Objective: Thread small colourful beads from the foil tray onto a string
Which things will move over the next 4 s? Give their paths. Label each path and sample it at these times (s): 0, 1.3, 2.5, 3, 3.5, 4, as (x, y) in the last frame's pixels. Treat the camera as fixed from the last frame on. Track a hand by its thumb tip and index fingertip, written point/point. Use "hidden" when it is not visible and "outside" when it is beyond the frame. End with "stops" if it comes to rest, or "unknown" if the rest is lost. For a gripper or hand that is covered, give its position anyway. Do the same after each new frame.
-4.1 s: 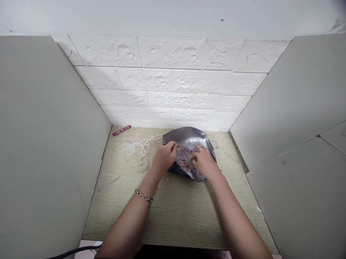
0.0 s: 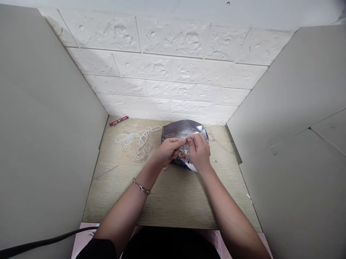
thin clear beading string: (186, 140) (183, 141) (183, 141) (194, 138) (195, 138) (189, 134)
left hand: (187, 141)/(186, 146) (186, 139)/(182, 146) (184, 137)/(185, 147) (174, 135)/(168, 146) (167, 132)/(165, 148) (131, 118)/(150, 110)
right hand: (190, 139)/(187, 142) (187, 143)/(184, 142) (186, 144)/(183, 146) (229, 131)/(224, 134) (238, 133)/(234, 134) (241, 135)/(239, 136)

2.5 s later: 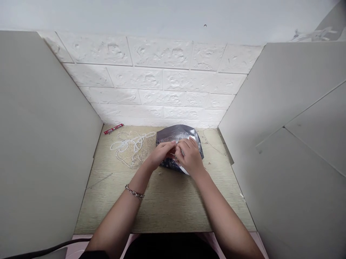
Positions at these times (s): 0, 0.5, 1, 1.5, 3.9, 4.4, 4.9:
thin clear beading string: (176, 145) (186, 142) (186, 141) (181, 138) (153, 135) (177, 126) (176, 127)
left hand: (176, 142)/(177, 151) (166, 140)/(161, 150) (159, 137)/(157, 153) (125, 126)/(142, 117) (152, 132)/(155, 135) (177, 127)/(176, 130) (175, 129)/(174, 132)
right hand: (178, 148)/(176, 150) (217, 134)/(214, 137) (225, 135)/(222, 137) (229, 137)/(227, 138) unknown

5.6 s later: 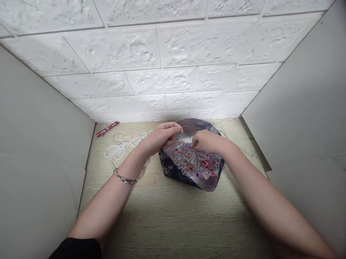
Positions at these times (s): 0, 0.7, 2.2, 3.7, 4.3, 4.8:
left hand: (183, 129)/(181, 134) (185, 127)/(185, 134) (187, 130)/(188, 137) (185, 127)/(186, 133) stops
right hand: (198, 149)/(195, 151) (191, 128)/(190, 127) (189, 129)/(185, 127) (186, 129)/(182, 127) (191, 126)/(190, 130) (191, 128)/(186, 126)

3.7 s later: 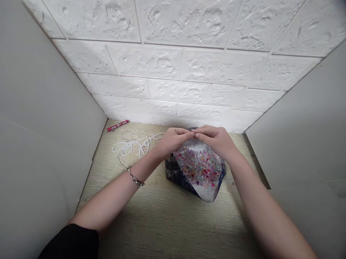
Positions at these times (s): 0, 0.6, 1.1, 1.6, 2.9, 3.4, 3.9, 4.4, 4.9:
thin clear beading string: (194, 134) (197, 133) (198, 132) (197, 132) (220, 149) (186, 137) (251, 135) (203, 135) (194, 143)
small red bead: (194, 135) (196, 133) hidden hidden hidden hidden (146, 207) stops
left hand: (195, 133)/(194, 140) (199, 133)/(196, 141) (198, 132)/(196, 139) (199, 132)/(195, 142) (191, 176)/(177, 189) unknown
right hand: (196, 135)/(191, 133) (201, 134)/(199, 137) (202, 135)/(196, 133) (201, 136)/(194, 135) unknown

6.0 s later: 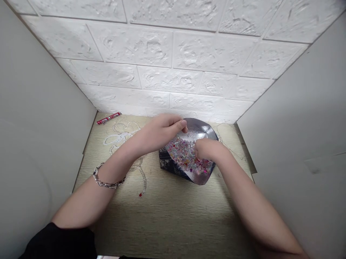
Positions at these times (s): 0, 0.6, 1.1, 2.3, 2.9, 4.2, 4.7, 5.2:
thin clear beading string: (188, 130) (186, 129) (180, 122) (175, 124) (192, 138) (201, 139) stops
left hand: (187, 123)/(187, 135) (183, 122)/(184, 134) (171, 113)/(174, 124) (174, 118)/(174, 128) (191, 138)/(189, 144) (197, 140)/(198, 140) (197, 142)/(198, 139) (197, 144)/(197, 141)
right hand: (202, 156)/(198, 155) (201, 156)/(200, 155) (202, 155)/(194, 157) (197, 148)/(194, 151) (204, 140)/(201, 142) (206, 141)/(207, 139) stops

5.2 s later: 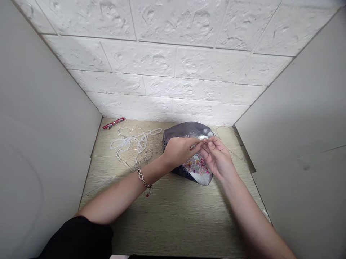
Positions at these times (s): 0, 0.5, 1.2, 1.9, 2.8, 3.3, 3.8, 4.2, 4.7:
thin clear beading string: (205, 141) (204, 141) (203, 142) (202, 143) (196, 132) (203, 117) (196, 132) (197, 129) (199, 125)
left hand: (200, 145)/(199, 143) (200, 145)/(199, 143) (199, 145)/(199, 143) (200, 146)/(198, 145) (187, 117)/(199, 141) (189, 117)/(191, 137) (194, 125)/(198, 139) (197, 129)/(208, 131) (198, 125)/(206, 116)
right hand: (208, 143)/(210, 141) (209, 143)/(210, 141) (206, 144)/(208, 142) (203, 145)/(205, 144) (196, 130)/(197, 137) (218, 112)/(214, 112) (152, 200)/(168, 203) (190, 136)/(191, 144) (204, 121)/(200, 130)

